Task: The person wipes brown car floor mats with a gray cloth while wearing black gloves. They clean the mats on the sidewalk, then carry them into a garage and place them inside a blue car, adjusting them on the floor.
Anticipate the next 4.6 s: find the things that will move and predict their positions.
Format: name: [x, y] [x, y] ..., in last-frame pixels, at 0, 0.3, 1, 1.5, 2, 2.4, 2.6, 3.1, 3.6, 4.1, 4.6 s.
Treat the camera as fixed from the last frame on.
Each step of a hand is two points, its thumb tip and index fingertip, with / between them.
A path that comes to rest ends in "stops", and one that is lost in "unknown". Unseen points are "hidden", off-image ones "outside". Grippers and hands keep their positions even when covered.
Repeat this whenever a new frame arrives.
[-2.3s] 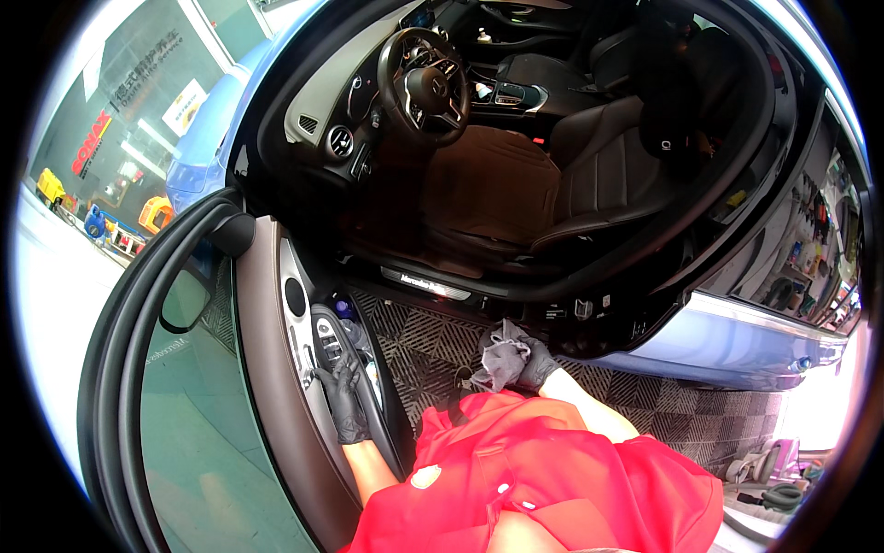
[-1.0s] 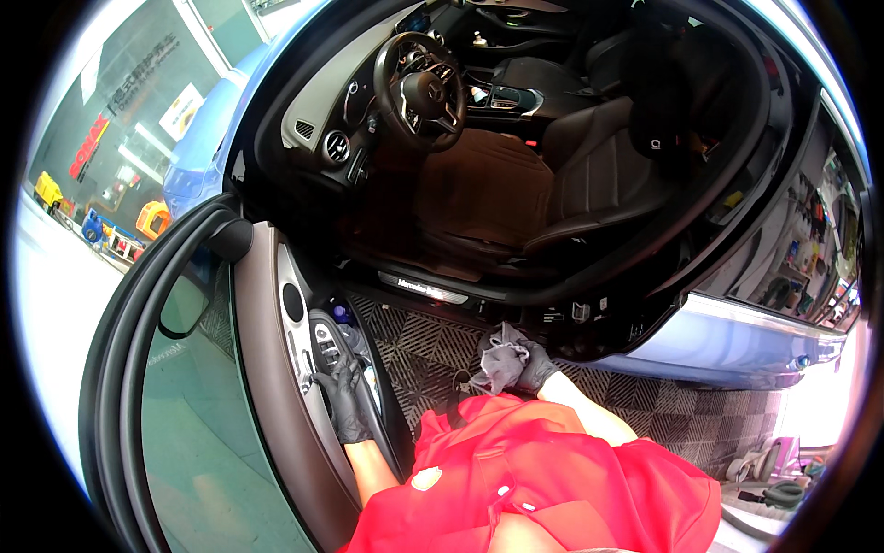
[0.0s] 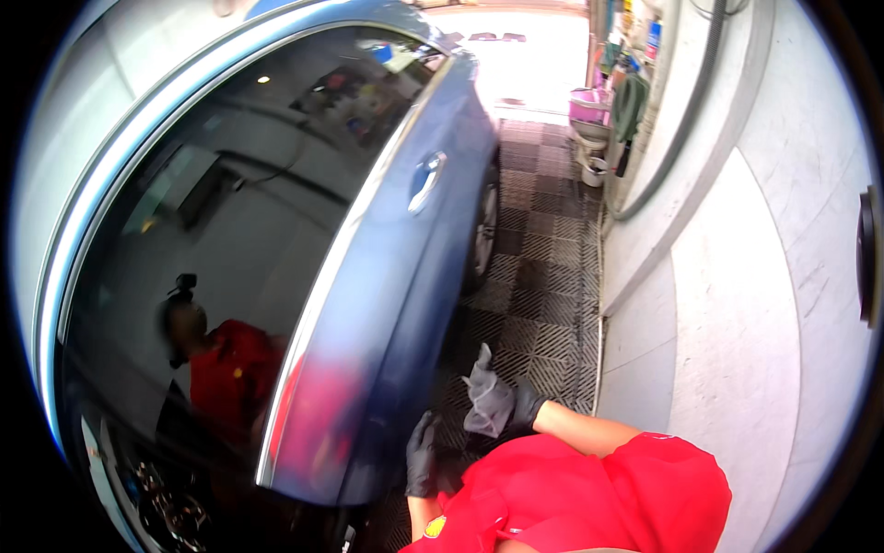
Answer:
gray cloth: [486, 397] [548, 298] [570, 133] [528, 77] [528, 40] [534, 33] [523, 27] [536, 23] [535, 20] [522, 19] [508, 13]
left hand: [432, 426]/[431, 412] [494, 306]/[494, 298] [564, 129]/[570, 139] [525, 82]/[526, 88] [532, 46]/[535, 48] [540, 29]/[542, 31] [530, 27]/[531, 28] [539, 22]/[541, 23] [542, 20]/[543, 19] [525, 14]/[525, 13] [504, 13]/[503, 14]
right hand: [498, 379]/[484, 380] [566, 283]/[551, 278] [584, 129]/[581, 130] [539, 73]/[537, 72] [533, 38]/[528, 34] [546, 35]/[545, 37] [532, 30]/[531, 32] [547, 24]/[547, 23] [542, 19]/[540, 20] [528, 23]/[526, 25] [516, 11]/[512, 13]

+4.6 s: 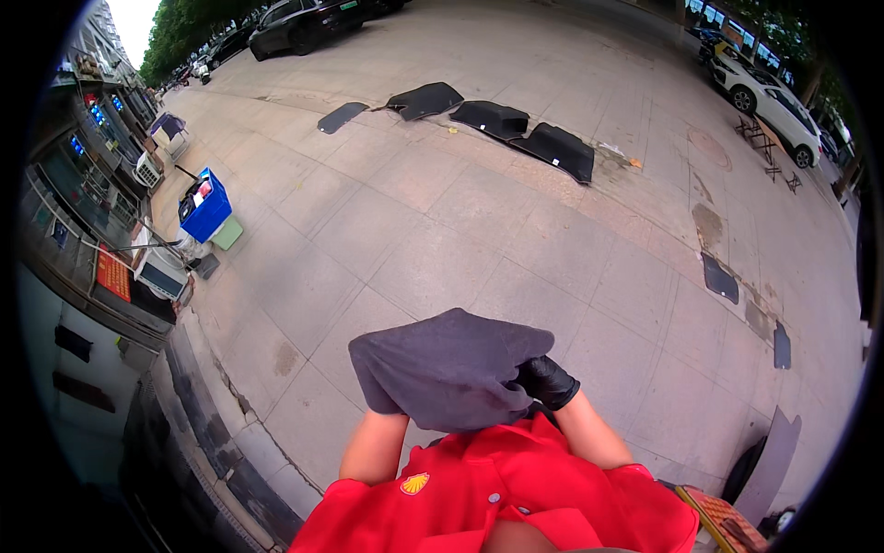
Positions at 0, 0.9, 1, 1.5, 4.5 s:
gray cloth: [449, 368] [423, 76] [444, 67] [432, 71] [352, 5]
large brown floor mat with black backing: [425, 100] [425, 100] [425, 100] [425, 100] outside
left hand: [407, 361]/[418, 332] [384, 93]/[387, 89] [394, 76]/[399, 79] [361, 166]/[368, 172] outside
right hand: [527, 351]/[495, 342] [469, 58]/[465, 65] [468, 53]/[466, 58] [432, 70]/[431, 74] [356, 9]/[356, 7]

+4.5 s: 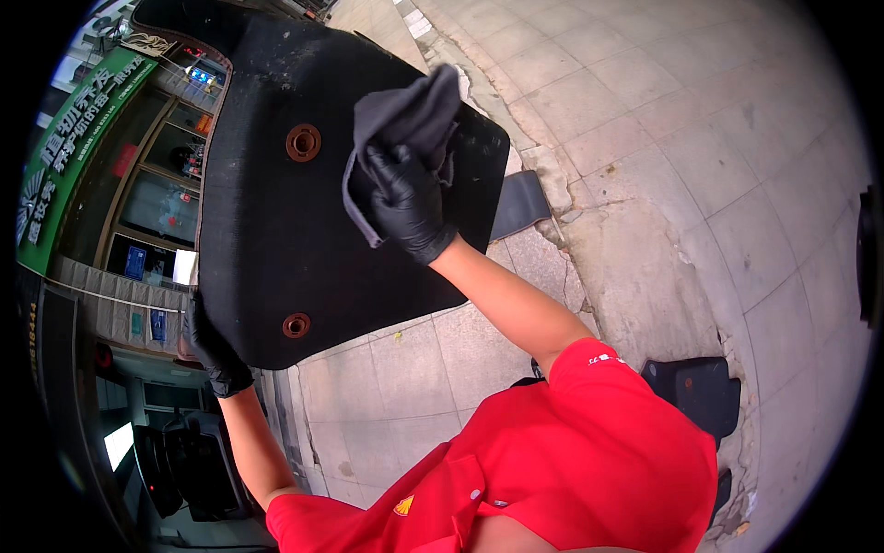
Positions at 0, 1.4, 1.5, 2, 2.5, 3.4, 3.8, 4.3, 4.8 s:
gray cloth: [403, 135] [377, 241] [360, 258] [477, 253] [371, 321] [340, 466] [327, 457] [268, 450] [204, 434]
large brown floor mat with black backing: [338, 194] [320, 287] [325, 283] [290, 314] [310, 355] [324, 457] [327, 438] [291, 446] [252, 451]
left hand: [183, 313]/[191, 289] [240, 377]/[241, 365] [245, 373]/[246, 362] [208, 444]/[208, 425] [253, 416]/[264, 428] [317, 459]/[316, 463] [306, 471]/[328, 475] [279, 467]/[281, 466] [228, 461]/[223, 460]
right hand: [419, 161]/[424, 139] [375, 261]/[364, 246] [352, 295]/[340, 278] [453, 268]/[462, 251] [352, 327]/[347, 320] [328, 444]/[328, 459] [319, 451]/[324, 452] [265, 450]/[270, 448] [206, 440]/[204, 434]

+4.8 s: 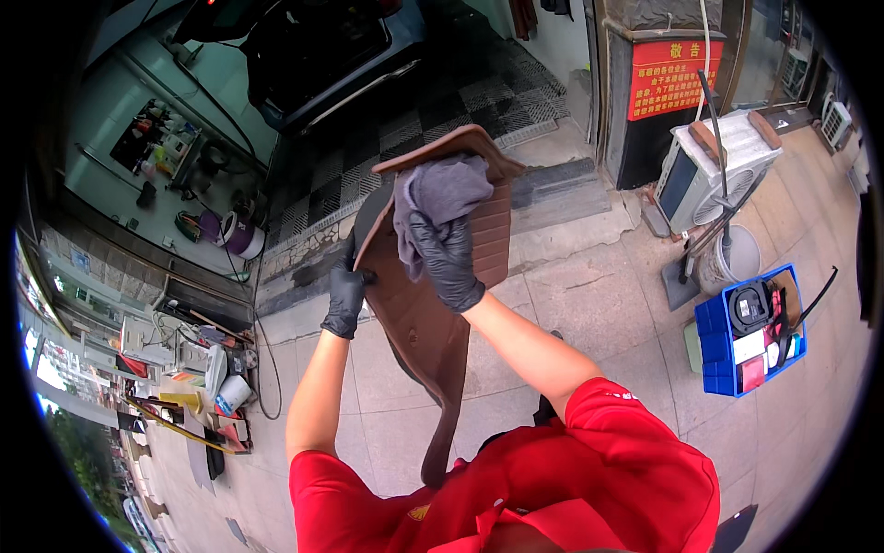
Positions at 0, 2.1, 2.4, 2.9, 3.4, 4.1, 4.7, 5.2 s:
gray cloth: [439, 198] [356, 17] [357, 25] hidden hidden hidden [354, 48] [368, 50]
large brown floor mat with black backing: [435, 270] [370, 29] [368, 31] [356, 70] [348, 85] [342, 94] [337, 79] [342, 88]
left hand: [370, 277]/[357, 236] [326, 35]/[327, 34] [326, 31]/[323, 37] [298, 81]/[302, 72] [292, 94]/[294, 90] [292, 102]/[292, 103] [301, 89]/[303, 88] [295, 107]/[298, 103]
right hand: [416, 222]/[436, 187] [357, 17]/[355, 16] [358, 24]/[353, 26] [372, 39]/[373, 42] [357, 43]/[356, 45] [369, 66]/[367, 70] [336, 49]/[329, 49] [348, 54]/[340, 52]

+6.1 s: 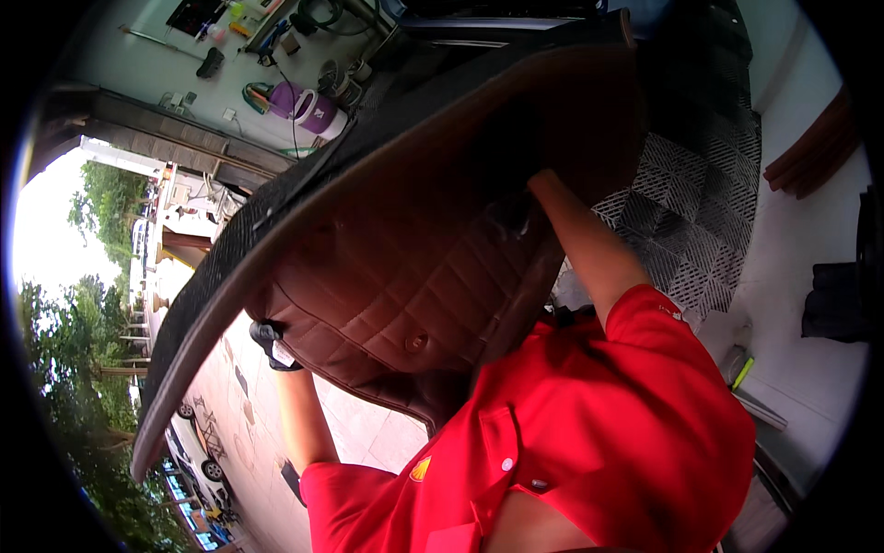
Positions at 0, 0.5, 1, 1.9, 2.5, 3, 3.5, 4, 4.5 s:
gray cloth: [508, 205] [525, 261] [511, 300] [461, 349] [471, 343] [528, 299] [524, 309] [541, 288] [501, 292]
left hand: [266, 304]/[278, 274] [267, 322]/[279, 294] [262, 316]/[282, 286] [269, 316]/[286, 290] [262, 320]/[283, 296] [265, 310]/[286, 291] [261, 306]/[281, 285] [256, 318]/[279, 299] unknown
right hand: [481, 140]/[474, 126] [505, 240]/[498, 225] [516, 310]/[511, 310] [479, 362]/[469, 365] [497, 318]/[485, 328] [519, 299]/[513, 303] [535, 314]/[525, 307] [551, 282]/[539, 273] [491, 281]/[491, 286]

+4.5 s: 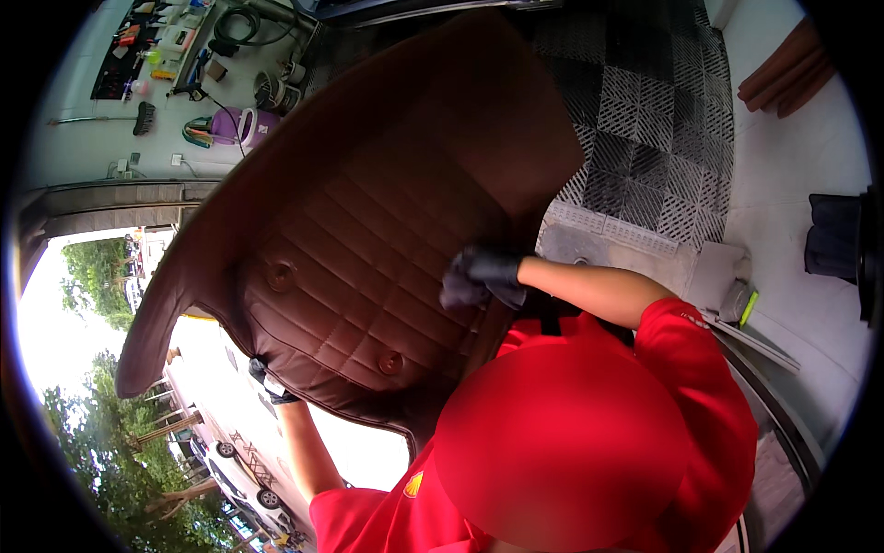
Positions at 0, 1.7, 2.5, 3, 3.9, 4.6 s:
gray cloth: [470, 282] [360, 255] [513, 200] [655, 68] hidden hidden
large brown floor mat with black backing: hidden [371, 260] [458, 115] outside hidden hidden
right hand: [456, 273]/[458, 279] [374, 270]/[361, 257] [524, 182]/[521, 179] [668, 80]/[661, 86] unknown

